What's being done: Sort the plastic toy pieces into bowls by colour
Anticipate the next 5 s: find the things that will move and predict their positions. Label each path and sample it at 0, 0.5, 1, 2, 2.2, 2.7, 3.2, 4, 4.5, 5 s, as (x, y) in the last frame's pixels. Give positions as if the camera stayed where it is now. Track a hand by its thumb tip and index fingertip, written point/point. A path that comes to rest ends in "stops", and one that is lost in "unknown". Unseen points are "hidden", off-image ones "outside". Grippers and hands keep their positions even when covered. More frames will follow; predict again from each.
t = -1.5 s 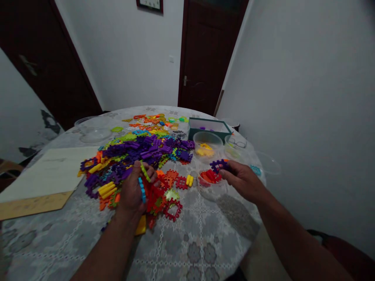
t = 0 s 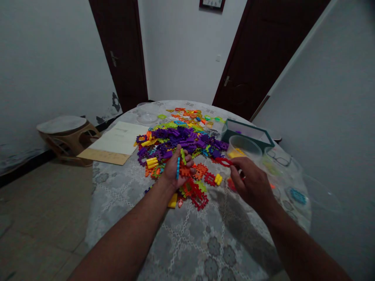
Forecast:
red toothed frame piece: (223, 162) (233, 169) (242, 176) stops
lime green toothed piece: (183, 156) (184, 154) (194, 157) (272, 160) hidden hidden hidden hidden hidden hidden
light blue gear: (178, 168) (179, 167) (185, 172) (179, 169) (183, 169) (189, 167) (227, 157) (299, 194) stops
orange toothed square: (185, 172) (185, 169) (184, 169) (181, 169) (185, 172) hidden hidden (191, 166) (193, 165) (195, 165)
left hand: (180, 144)/(186, 154) (181, 142)/(184, 152) (191, 149)/(192, 156) (187, 144)/(192, 155) (186, 143)/(191, 156) (189, 147)/(190, 157) (192, 164)/(191, 155) (204, 159)/(197, 153) unknown
right hand: (232, 168)/(228, 165) (228, 183)/(223, 178) (198, 176)/(189, 165) (294, 155)/(287, 148) (263, 161)/(255, 151) (190, 190)/(181, 176) (234, 163)/(226, 160) (314, 185)/(312, 178) (294, 187)/(289, 180) (294, 184)/(289, 176)

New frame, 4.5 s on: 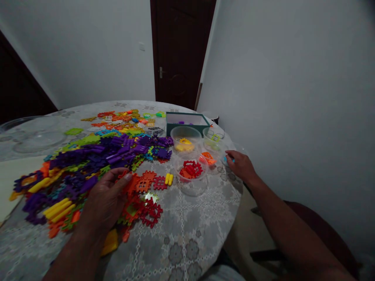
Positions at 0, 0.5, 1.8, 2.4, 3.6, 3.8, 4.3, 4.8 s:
orange toothed square: (135, 182) (138, 181) (201, 160) (208, 160) stops
handful of mixed toy pieces: (134, 213) (134, 213) (134, 213) (134, 213) (123, 204) (126, 202) (130, 197) (135, 194)
yellow double tube piece: hidden hidden hidden (102, 247) (118, 218) (119, 214) (126, 206) (132, 202)
right hand: (228, 157)/(225, 152) (225, 157)/(221, 152) (203, 163)/(199, 162) (186, 190)/(178, 183) (143, 209)/(137, 193) (144, 208)/(139, 192) (148, 204)/(139, 192) (150, 201)/(142, 186)

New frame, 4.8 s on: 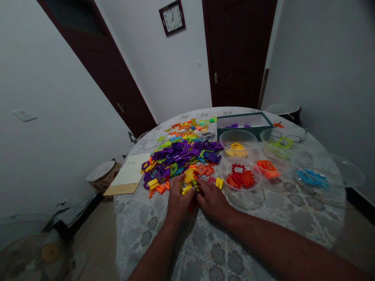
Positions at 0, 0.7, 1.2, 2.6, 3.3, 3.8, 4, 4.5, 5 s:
handful of mixed toy pieces: (189, 185) (191, 178) (184, 180) (172, 181) (182, 185) (182, 186) stops
small purple toothed piece: hidden hidden hidden hidden (193, 171) (217, 146) (234, 111) hidden hidden
solid yellow square piece: hidden hidden hidden (155, 169) (174, 171) (174, 171) (172, 172) (167, 176) (174, 172)
orange toothed frame piece: hidden hidden hidden (175, 171) (185, 175) (187, 175) (188, 176) (189, 179) (189, 176)
lime green gear: hidden hidden hidden (178, 180) (186, 188) stops
yellow double tube piece: (186, 190) (187, 179) hidden hidden (179, 191) stops
left hand: (191, 187)/(186, 176) (196, 178)/(191, 167) (189, 176)/(185, 170) (174, 176)/(179, 166) (185, 182)/(189, 170) (186, 181)/(190, 174) (187, 182)/(191, 174) stops
right hand: (200, 194)/(194, 180) (202, 190)/(197, 171) (197, 193)/(187, 175) (198, 190)/(193, 185) (203, 185)/(194, 173) (225, 149)/(222, 146) (239, 123)/(236, 113) (192, 169)/(188, 165) (204, 163)/(202, 159)

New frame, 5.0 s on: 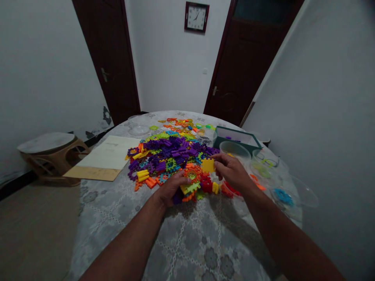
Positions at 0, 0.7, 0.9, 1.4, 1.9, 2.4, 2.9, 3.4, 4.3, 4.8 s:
handful of mixed toy pieces: (189, 186) (189, 187) (190, 184) (188, 187) (187, 184) (189, 183) (189, 190) (187, 185) (187, 187) (186, 193)
solid yellow square piece: (207, 165) (246, 144) (235, 157) (235, 157) hidden hidden hidden hidden hidden hidden
orange toothed frame piece: (192, 174) (193, 173) (192, 171) (192, 170) (234, 162) (255, 181) (255, 181) (255, 181) hidden hidden
lime green gear: (193, 187) (195, 182) (195, 182) (194, 184) (193, 179) (195, 179) (195, 185) (210, 168) (260, 168) (260, 168)
left hand: (194, 182)/(197, 174) (194, 175)/(194, 171) (194, 176)/(194, 171) (195, 176)/(196, 170) (194, 177)/(194, 172) (194, 178)/(194, 173) (197, 182)/(197, 175) (193, 174)/(193, 172) (194, 177)/(194, 175) (195, 181)/(199, 176)
right hand: (213, 165)/(209, 161) (248, 150)/(245, 146) (244, 152)/(240, 148) (199, 176)/(191, 167) (242, 169)/(237, 163) (271, 172)/(264, 165) (201, 188)/(197, 177) (215, 173)/(212, 167) (223, 177)/(217, 169) (202, 178)/(199, 176)

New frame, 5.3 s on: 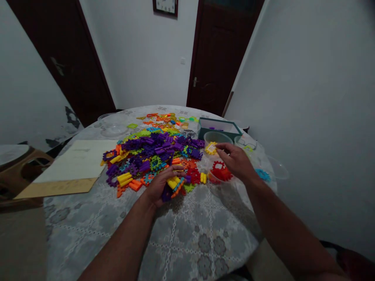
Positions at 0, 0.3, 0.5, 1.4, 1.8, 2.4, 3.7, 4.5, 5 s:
yellow window square piece: (212, 148) (220, 139) (213, 148) (213, 148) hidden hidden hidden hidden hidden
orange gear: (178, 190) (177, 189) (179, 187) (219, 164) (238, 165) (238, 165) hidden hidden hidden
light blue gear: (178, 186) (177, 185) (179, 184) (179, 181) (179, 181) (178, 187) (268, 153) (264, 165) (261, 172)
left hand: (180, 173)/(183, 168) (179, 172)/(181, 168) (178, 172)/(181, 167) (177, 172)/(180, 167) (179, 174)/(180, 167) (177, 180)/(182, 168) (178, 178)/(181, 169) (178, 173)/(182, 171) (177, 165)/(183, 174)
right hand: (218, 151)/(214, 149) (232, 142)/(228, 136) (212, 163)/(207, 156) (225, 163)/(223, 155) (250, 154)/(247, 148) (186, 187)/(177, 182) (275, 154)/(274, 151) (241, 168)/(235, 162) (177, 191)/(170, 178)

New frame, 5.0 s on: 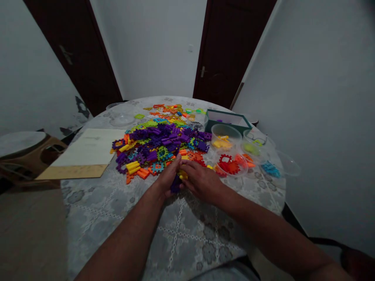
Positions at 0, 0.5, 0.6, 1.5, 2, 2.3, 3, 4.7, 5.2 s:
yellow double tube piece: (183, 174) (209, 149) (221, 138) (226, 138) hidden hidden hidden hidden hidden
purple toothed square: (175, 184) (175, 183) (175, 181) (185, 173) (219, 145) (234, 119) hidden hidden hidden
lime green toothed piece: hidden (180, 171) (180, 169) (180, 169) (186, 170) (190, 170) (195, 174) hidden hidden
bunch of yellow and orange tube pieces: (135, 170) (135, 170) (135, 170) (135, 170) (135, 170) (135, 170) (135, 170) (135, 170) (148, 175)
left hand: (184, 155)/(190, 164) (183, 155)/(190, 162) (181, 154)/(189, 162) (185, 167)/(188, 154) (192, 171)/(193, 155) (197, 170)/(194, 155) (202, 176)/(198, 153) (135, 156)/(121, 153) (156, 156)/(140, 149)
right hand: (184, 181)/(177, 168) (212, 148)/(211, 148) (226, 137)/(224, 135) (188, 186)/(181, 173) (226, 146)/(220, 142) (245, 121)/(242, 115) (201, 177)/(192, 172) (180, 190)/(173, 176) (178, 187)/(172, 172)

